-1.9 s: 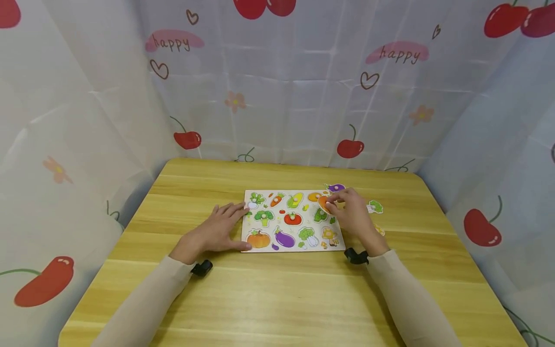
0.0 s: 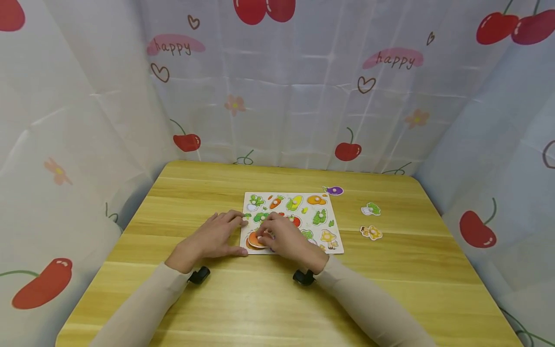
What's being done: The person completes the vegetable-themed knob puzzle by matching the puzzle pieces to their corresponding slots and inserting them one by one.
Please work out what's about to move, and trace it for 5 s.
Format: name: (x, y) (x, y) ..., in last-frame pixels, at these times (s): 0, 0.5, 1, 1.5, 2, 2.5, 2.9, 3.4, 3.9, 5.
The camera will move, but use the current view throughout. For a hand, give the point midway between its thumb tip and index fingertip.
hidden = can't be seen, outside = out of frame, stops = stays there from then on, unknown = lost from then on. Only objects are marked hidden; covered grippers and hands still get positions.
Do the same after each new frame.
right hand: (260, 239) (255, 241) (255, 241) (256, 241) (256, 242) (255, 241) (257, 242) (275, 230) (303, 211) (334, 190)

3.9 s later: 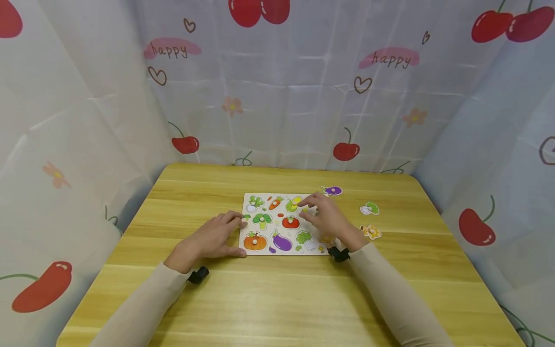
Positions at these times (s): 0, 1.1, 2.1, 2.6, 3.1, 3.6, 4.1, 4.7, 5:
purple eggplant puzzle piece: (333, 190) (334, 190) (333, 193) (336, 194) (333, 195) (328, 198) (317, 207) (300, 226) (291, 232)
right hand: (301, 212) (333, 190) (337, 192) (339, 193) (338, 195) (331, 200) (320, 211) (302, 228) (293, 235)

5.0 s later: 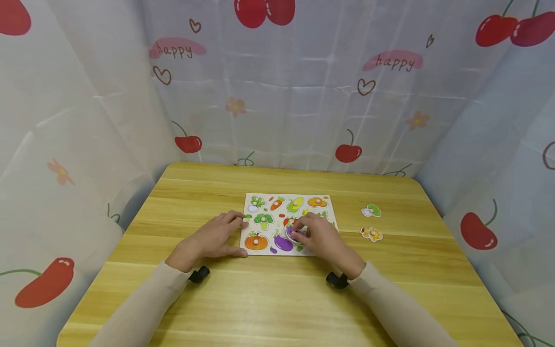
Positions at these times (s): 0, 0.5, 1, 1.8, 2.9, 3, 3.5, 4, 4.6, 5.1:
purple eggplant puzzle piece: (292, 232) (283, 240) stops
right hand: (294, 236) (284, 242) (280, 243) (280, 243) (317, 224) (323, 223) (353, 212) (368, 210) stops

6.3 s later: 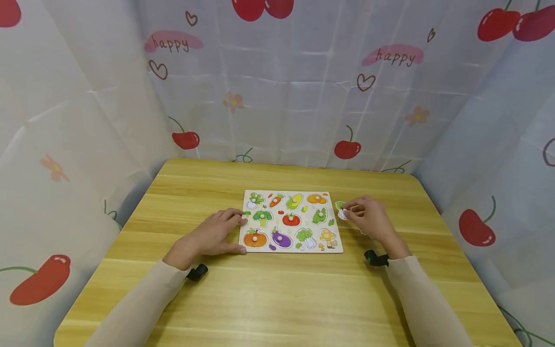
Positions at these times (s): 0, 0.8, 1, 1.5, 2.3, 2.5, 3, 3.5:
green and white cabbage puzzle piece: (343, 210) (321, 226) (316, 230) (308, 237) stops
right hand: (346, 212) (324, 227) (319, 230) (313, 238) (308, 239) stops

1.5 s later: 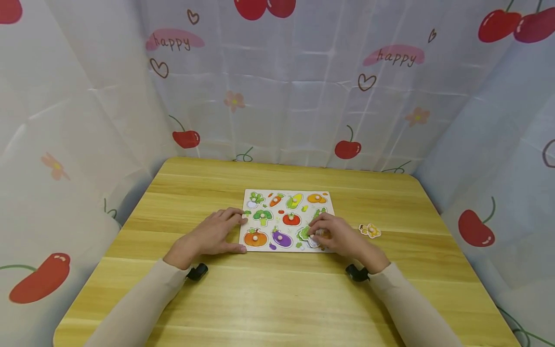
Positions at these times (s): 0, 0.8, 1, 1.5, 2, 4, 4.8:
right hand: (314, 238) (309, 239) (308, 239) (308, 239) (309, 239) (365, 231) (371, 232)

